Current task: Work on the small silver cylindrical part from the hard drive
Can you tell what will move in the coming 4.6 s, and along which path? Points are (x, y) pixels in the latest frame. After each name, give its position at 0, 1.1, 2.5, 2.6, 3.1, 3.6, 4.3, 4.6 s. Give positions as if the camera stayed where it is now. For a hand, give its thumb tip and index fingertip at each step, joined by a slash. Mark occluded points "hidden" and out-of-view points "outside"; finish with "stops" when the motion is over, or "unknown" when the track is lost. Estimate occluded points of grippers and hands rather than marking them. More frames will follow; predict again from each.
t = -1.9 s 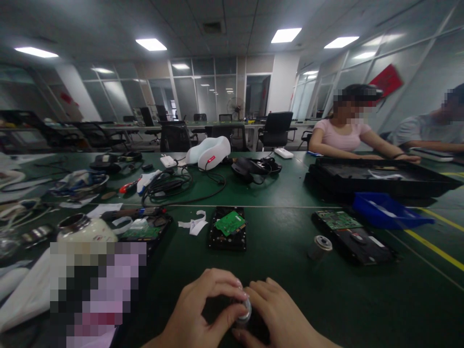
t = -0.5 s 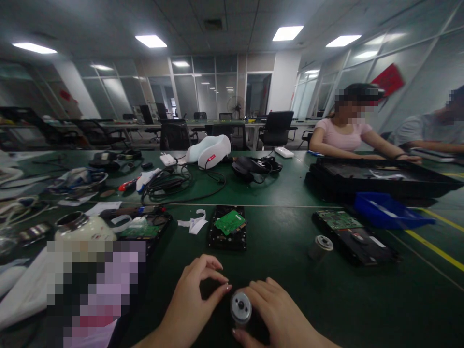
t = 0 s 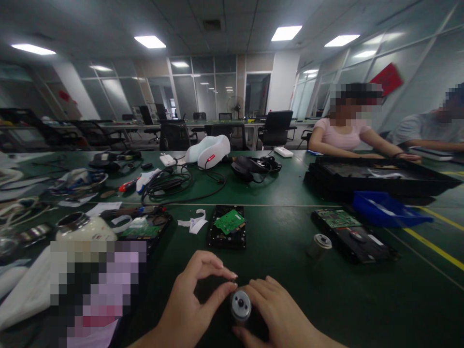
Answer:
left hand: (228, 280)/(228, 274) (229, 280)/(233, 276) (234, 299)/(243, 289) (235, 298)/(234, 286) (238, 298)/(244, 295) (238, 312)/(253, 293) (224, 276)/(225, 270) (222, 279)/(225, 274)

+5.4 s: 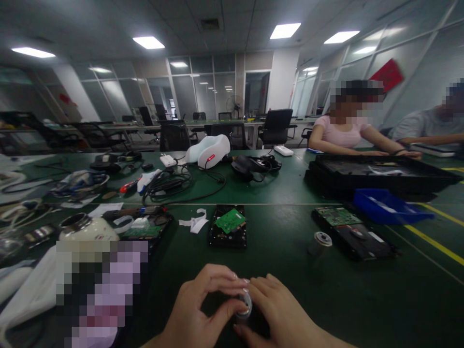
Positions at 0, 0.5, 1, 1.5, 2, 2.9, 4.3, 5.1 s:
left hand: (241, 300)/(237, 279) (238, 300)/(244, 279) (239, 300)/(246, 285) (236, 299)/(251, 295) (221, 275)/(222, 270) (236, 297)/(252, 292) (230, 278)/(232, 277) (237, 299)/(253, 289)

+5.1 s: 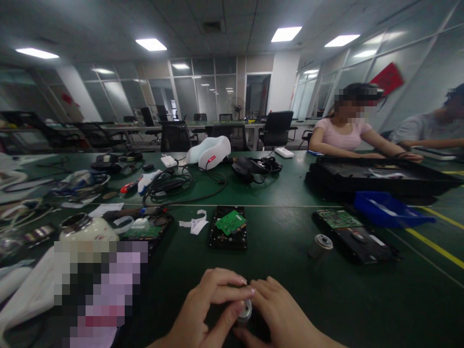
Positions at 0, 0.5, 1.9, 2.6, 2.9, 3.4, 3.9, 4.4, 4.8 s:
left hand: (237, 302)/(253, 291) (232, 308)/(245, 296) (225, 273)/(227, 269) (237, 302)/(250, 293) (233, 306)/(239, 284) (243, 311)/(252, 292) (222, 280)/(222, 288) (222, 276)/(221, 276) (230, 296)/(228, 312)

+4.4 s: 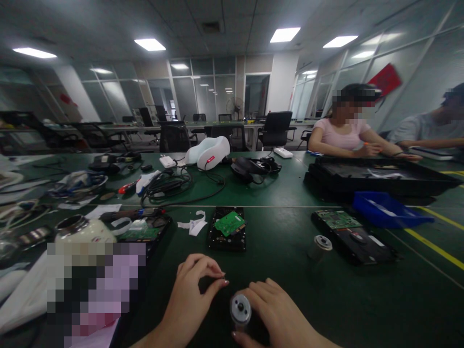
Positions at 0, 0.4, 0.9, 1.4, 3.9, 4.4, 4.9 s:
left hand: (220, 278)/(219, 278) (228, 300)/(226, 316) (233, 304)/(231, 314) outside/(235, 273) unknown
right hand: (240, 339)/(236, 308) (240, 337)/(238, 315) (240, 336)/(239, 317) (248, 327)/(234, 299) unknown

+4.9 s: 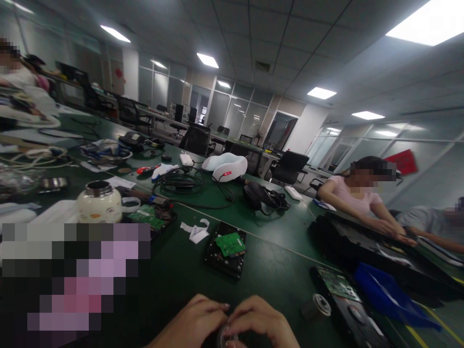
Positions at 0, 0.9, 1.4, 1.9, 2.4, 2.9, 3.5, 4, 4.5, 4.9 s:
right hand: outside/(221, 339) (243, 321)/(242, 329) outside/(237, 344) unknown

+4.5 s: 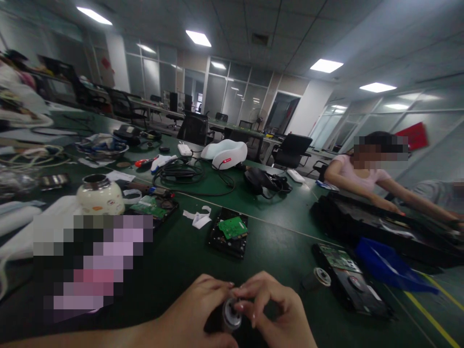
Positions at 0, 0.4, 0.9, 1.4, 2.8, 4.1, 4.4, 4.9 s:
right hand: (240, 299)/(252, 325) (232, 310)/(248, 336) (243, 299)/(257, 322) (242, 286)/(244, 293) (250, 285)/(259, 296) (235, 309)/(250, 328) (248, 305)/(246, 293) (251, 308)/(248, 303)

